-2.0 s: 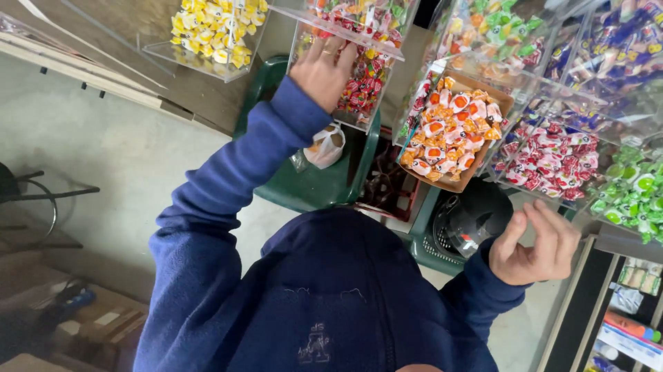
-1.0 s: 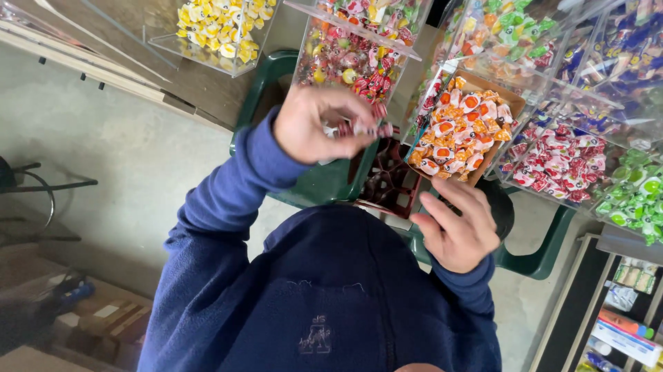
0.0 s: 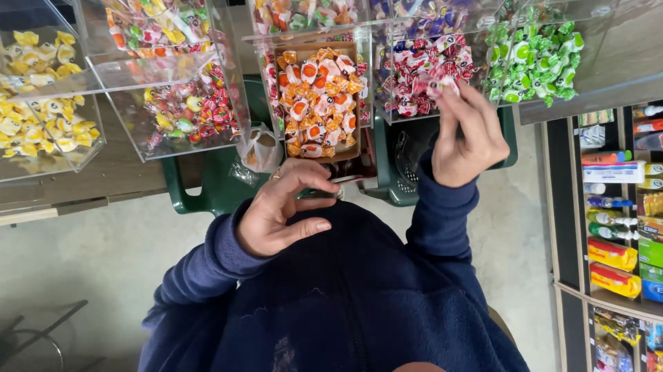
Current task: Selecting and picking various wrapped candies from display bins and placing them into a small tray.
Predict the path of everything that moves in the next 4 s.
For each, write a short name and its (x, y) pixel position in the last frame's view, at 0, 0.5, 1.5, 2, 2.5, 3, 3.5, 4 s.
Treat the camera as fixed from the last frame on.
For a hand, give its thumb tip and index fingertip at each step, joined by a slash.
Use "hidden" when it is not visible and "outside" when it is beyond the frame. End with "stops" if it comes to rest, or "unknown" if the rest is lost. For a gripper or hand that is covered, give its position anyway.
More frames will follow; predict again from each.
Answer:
red and white wrapped candy: hidden hidden (313, 205) (410, 72) (399, 47) hidden hidden hidden
red and white wrapped candy: hidden hidden hidden hidden hidden (293, 202) (378, 107) hidden
left hand: (325, 224)/(329, 189) (240, 211)/(231, 196) (297, 210)/(285, 194) (161, 139)/(161, 131) (171, 76)/(160, 62) (260, 220)/(270, 201) (252, 182)/(238, 152) (191, 68)/(176, 39)
right hand: (438, 99)/(444, 93) (405, 82)/(393, 64) (326, 200)/(331, 184) (417, 80)/(424, 78) (413, 73)/(405, 59) (311, 206)/(312, 196) (384, 119)/(390, 117) (414, 53)/(401, 39)

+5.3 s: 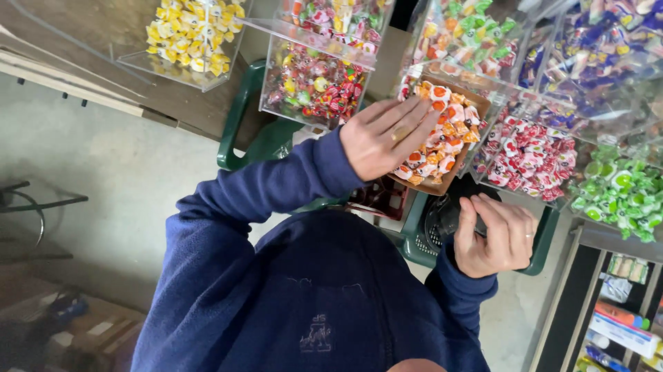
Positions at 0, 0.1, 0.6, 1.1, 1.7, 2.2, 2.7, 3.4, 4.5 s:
left hand: (413, 135)/(428, 107) (374, 133)/(385, 109) (343, 85)/(344, 70) (321, 105)/(321, 101) (181, 39)/(180, 35) (219, 84)/(217, 82) (334, 79)/(342, 44) (295, 187)/(320, 170) (213, 50)/(220, 38)
right hand: (463, 193)/(476, 199) (462, 196)/(474, 202) (457, 200)/(470, 205) (445, 200)/(460, 205) (452, 201)/(463, 205) (460, 205)/(472, 209) (463, 213)/(473, 214) (393, 210)/(412, 201) (452, 222)/(464, 219)

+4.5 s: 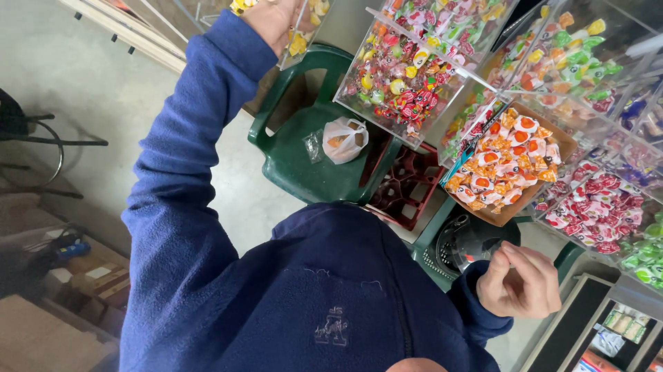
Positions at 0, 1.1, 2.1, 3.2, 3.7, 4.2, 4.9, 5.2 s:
left hand: (288, 17)/(300, 6) (390, 82)/(394, 72) (287, 5)/outside (396, 85)/(414, 69) (398, 56)/(400, 50) (412, 139)/(427, 129) (405, 223)/(431, 208) (386, 188)/(402, 175)
right hand: (501, 246)/(513, 246) (559, 288)/(565, 287) (545, 263)/(548, 259) (537, 265)/(539, 264) (538, 264)/(537, 264) (511, 260)/(517, 260) outside outside

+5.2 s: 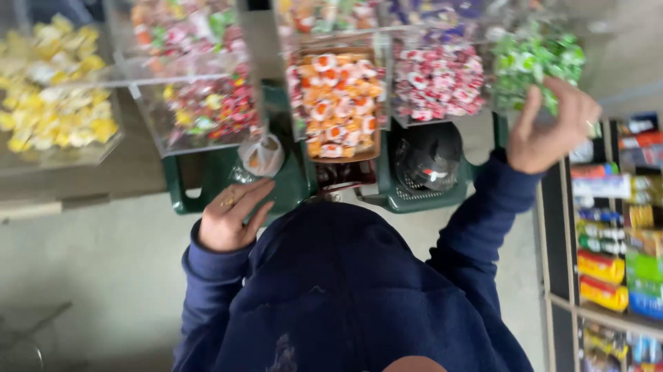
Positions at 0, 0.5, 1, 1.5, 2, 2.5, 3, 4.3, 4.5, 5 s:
red and white wrapped candy: hidden hidden hidden (344, 216) (472, 58) hidden hidden hidden hidden hidden
red and white wrapped candy: hidden hidden hidden hidden hidden hidden hidden (493, 85) (499, 62) hidden
left hand: (269, 203)/(269, 184) (231, 79)/(230, 57) (225, 80)/(222, 72) (330, 225)/(340, 206) (295, 206)/(288, 194) (210, 95)/(210, 71) (230, 76)/(227, 53) (211, 107)/(223, 75) (217, 73)/(221, 45) (229, 84)/(207, 47)
right hand: (538, 91)/(545, 81) (444, 152)/(448, 152) (414, 168)/(427, 165) (341, 223)/(343, 206) (474, 64)/(486, 63) (451, 155)/(454, 136) (444, 167)/(448, 151) (486, 80)/(499, 77) (496, 64)/(509, 65) (465, 95)/(468, 88)

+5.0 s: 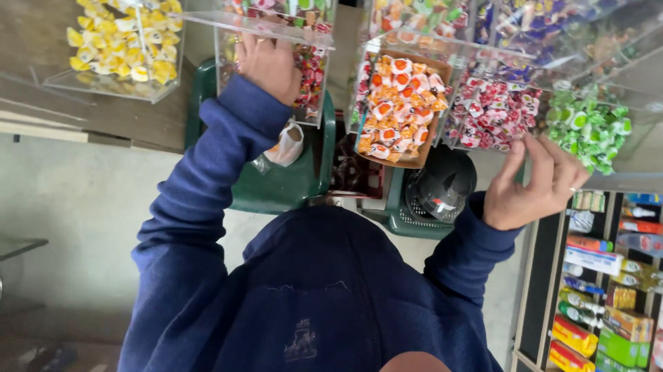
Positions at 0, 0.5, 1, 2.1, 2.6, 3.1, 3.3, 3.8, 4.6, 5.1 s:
red and white wrapped candy: hidden (289, 99) (452, 164) hidden hidden hidden hidden hidden hidden hidden
green wrapped candy: hidden hidden hidden (332, 130) (585, 166) hidden hidden hidden hidden hidden
left hand: (292, 69)/(284, 28) (281, 154)/(290, 105) (313, 237)/(351, 197) (311, 145)/(327, 136) (342, 203)/(348, 189) (273, 113)/(275, 106) (283, 76)/(291, 63) (279, 87)/(287, 66) (294, 83)/(303, 63) (324, 45)/(320, 43)
right hand: (520, 143)/(526, 138) (411, 182)/(427, 174) (465, 173)/(472, 178) (390, 189)/(411, 177) (581, 168)/(592, 171) (604, 169)/(619, 157) (554, 179)/(568, 170) (524, 218)/(535, 206) (481, 217)/(493, 204) (477, 208)/(488, 201)

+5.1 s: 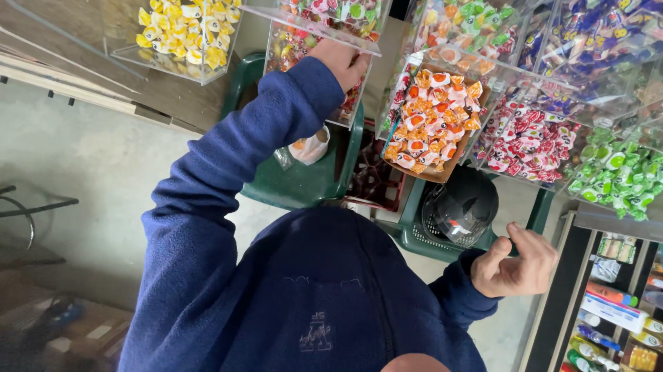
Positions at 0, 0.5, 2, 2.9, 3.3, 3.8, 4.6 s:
left hand: (366, 58)/(363, 56) (371, 183)/(366, 174) (346, 79)/(354, 60) (173, 119)/(170, 98) (175, 46)/(162, 31) (338, 90)/(349, 64) (347, 150)/(351, 116)
right hand: (502, 232)/(514, 228) (405, 218)/(420, 205) (541, 204)/(555, 201) (384, 225)/(402, 204) (389, 232)/(402, 213) (402, 240)/(417, 223) (396, 238)/(410, 224)

